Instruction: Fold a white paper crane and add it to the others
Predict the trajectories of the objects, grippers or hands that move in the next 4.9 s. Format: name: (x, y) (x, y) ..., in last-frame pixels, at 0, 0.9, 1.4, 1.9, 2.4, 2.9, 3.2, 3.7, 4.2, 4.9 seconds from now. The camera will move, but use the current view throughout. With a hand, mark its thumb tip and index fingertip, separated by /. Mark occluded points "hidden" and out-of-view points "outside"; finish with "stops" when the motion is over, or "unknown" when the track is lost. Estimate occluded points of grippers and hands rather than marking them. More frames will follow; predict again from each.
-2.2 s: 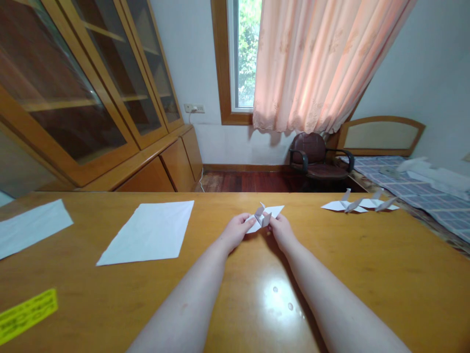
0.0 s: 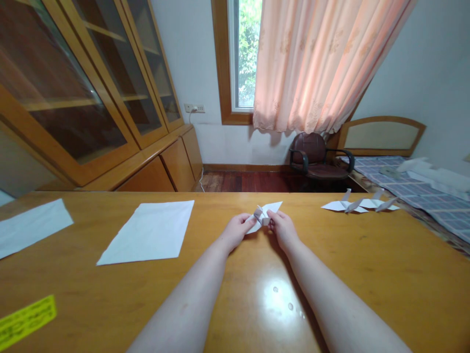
white paper crane: (263, 217) (263, 217) (264, 217) (265, 216) (265, 217) (266, 217) (265, 217) (259, 211) (256, 209) (266, 209)
left hand: (259, 219)/(260, 224) (259, 218)/(259, 221) (258, 219)/(260, 221) (259, 221)/(260, 223) (259, 221)/(260, 224) (259, 221)/(260, 225) (259, 221)/(260, 225) (254, 213)/(256, 218) (251, 213)/(253, 215) (242, 206)/(249, 213)
right hand: (268, 211)/(269, 219) (270, 211)/(270, 219) (271, 210)/(270, 217) (272, 211)/(271, 216) (273, 210)/(270, 212) (272, 210)/(271, 211) (272, 210)/(271, 215) (277, 207)/(274, 213) (262, 219)/(264, 216) (274, 211)/(277, 218)

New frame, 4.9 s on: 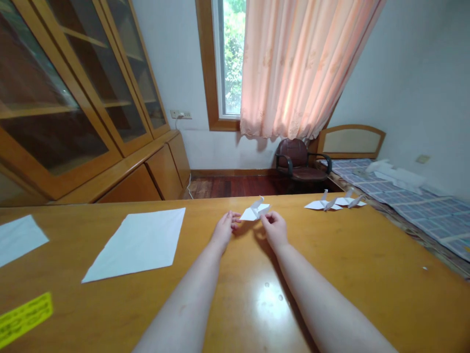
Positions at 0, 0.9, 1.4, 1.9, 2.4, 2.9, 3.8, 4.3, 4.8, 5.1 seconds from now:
white paper crane: (256, 212) (375, 218) stops
square white paper sheet: (141, 242) (141, 242) (141, 242) (141, 242) (141, 242) (144, 239) (146, 237) (148, 236) (173, 216) (230, 231)
left hand: (234, 210)/(240, 217) (239, 217)/(241, 219) (239, 217)/(242, 220) (242, 220)/(243, 221) (163, 200)/(161, 202) (130, 230)/(116, 236) (126, 230)/(114, 232) (122, 228)/(115, 229) (143, 209)/(139, 203) (203, 215)/(204, 210)
right hand: (263, 214)/(266, 220) (380, 224)/(383, 226) (374, 222)/(380, 222) (304, 226)/(308, 236) (262, 225)/(266, 233) (263, 221)/(266, 229) (263, 221)/(266, 229) (263, 221)/(266, 229) (263, 221)/(266, 229) (271, 213)/(266, 226)

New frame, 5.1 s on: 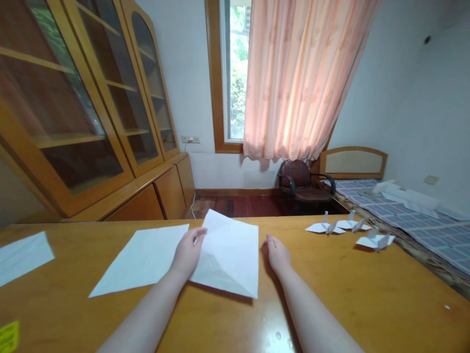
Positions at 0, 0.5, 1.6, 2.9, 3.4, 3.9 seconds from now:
square white paper sheet: (226, 253) (240, 256) (243, 256) (247, 256) (243, 251) (240, 248)
left hand: (201, 235)/(203, 230) (234, 263)/(237, 249) unknown
right hand: (268, 235)/(264, 249) (262, 245)/(264, 249) (248, 255)/(252, 239) (268, 241)/(269, 231) (268, 239)/(267, 236) (267, 244)/(258, 240)

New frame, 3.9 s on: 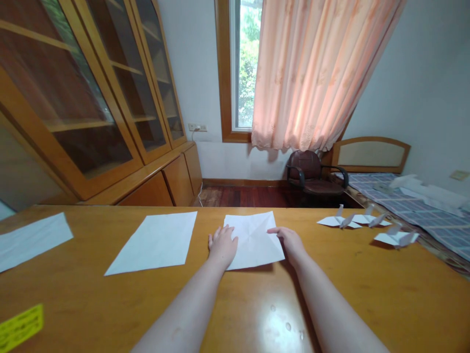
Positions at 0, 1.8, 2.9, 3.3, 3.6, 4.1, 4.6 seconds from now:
square white paper sheet: (251, 238) (258, 229) (255, 220) (254, 219) (253, 219) (252, 224) (251, 229)
left hand: (235, 238)/(234, 228) (235, 232)/(239, 228) (232, 226)/(232, 227) (231, 226)/(231, 224) (230, 227)/(229, 223) (229, 231)/(223, 218) (231, 237)/(224, 221)
right hand: (277, 235)/(268, 231) (275, 232)/(274, 228) (275, 225)/(275, 229) (276, 225)/(274, 229) (276, 226)/(274, 231) (273, 228)/(275, 233) (272, 230)/(273, 235)

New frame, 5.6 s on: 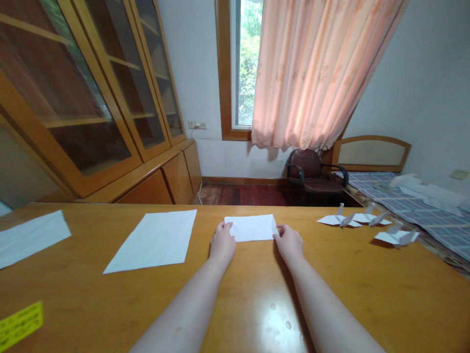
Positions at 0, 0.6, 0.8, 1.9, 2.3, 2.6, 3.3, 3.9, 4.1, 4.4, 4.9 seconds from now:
square white paper sheet: (251, 227) (262, 232) (262, 232) (249, 238) (249, 238) (249, 238) (248, 238) (249, 238) stops
left hand: (231, 237)/(231, 224) (242, 241)/(245, 229) (242, 241)/(245, 230) (241, 236)/(242, 227) (253, 251)/(254, 234) (246, 243)/(242, 227) (236, 236)/(224, 225) (235, 236)/(224, 224) (236, 237)/(225, 223) stops
right hand: (277, 235)/(277, 228) (262, 238)/(257, 226) (260, 242)/(253, 231) (258, 244)/(259, 231) (258, 243)/(258, 230) (258, 243)/(259, 229) (258, 243)/(259, 229) (259, 242)/(264, 228) (261, 240)/(269, 227) stops

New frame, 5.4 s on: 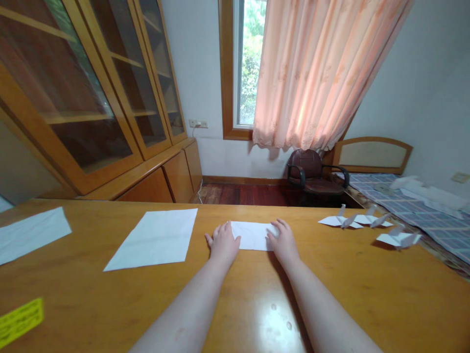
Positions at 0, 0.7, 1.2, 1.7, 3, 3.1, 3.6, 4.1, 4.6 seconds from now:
square white paper sheet: (253, 235) (253, 234) (253, 236) (255, 234) (244, 220) (243, 221) (251, 221) (252, 221) (254, 225)
left hand: (237, 236)/(229, 223) (237, 236)/(230, 223) (237, 236)/(230, 223) (238, 235)/(230, 221) (247, 236)/(255, 234) (250, 238)/(257, 237) (228, 221)/(212, 212) (232, 224)/(231, 222) (233, 230)/(228, 233)
right hand: (271, 233)/(271, 224) (273, 232)/(277, 221) (270, 231)/(272, 228) (278, 222)/(275, 234) (263, 239)/(262, 223) (261, 242)/(257, 232) (269, 230)/(268, 234) (273, 228)/(272, 233) (276, 230)/(278, 236)

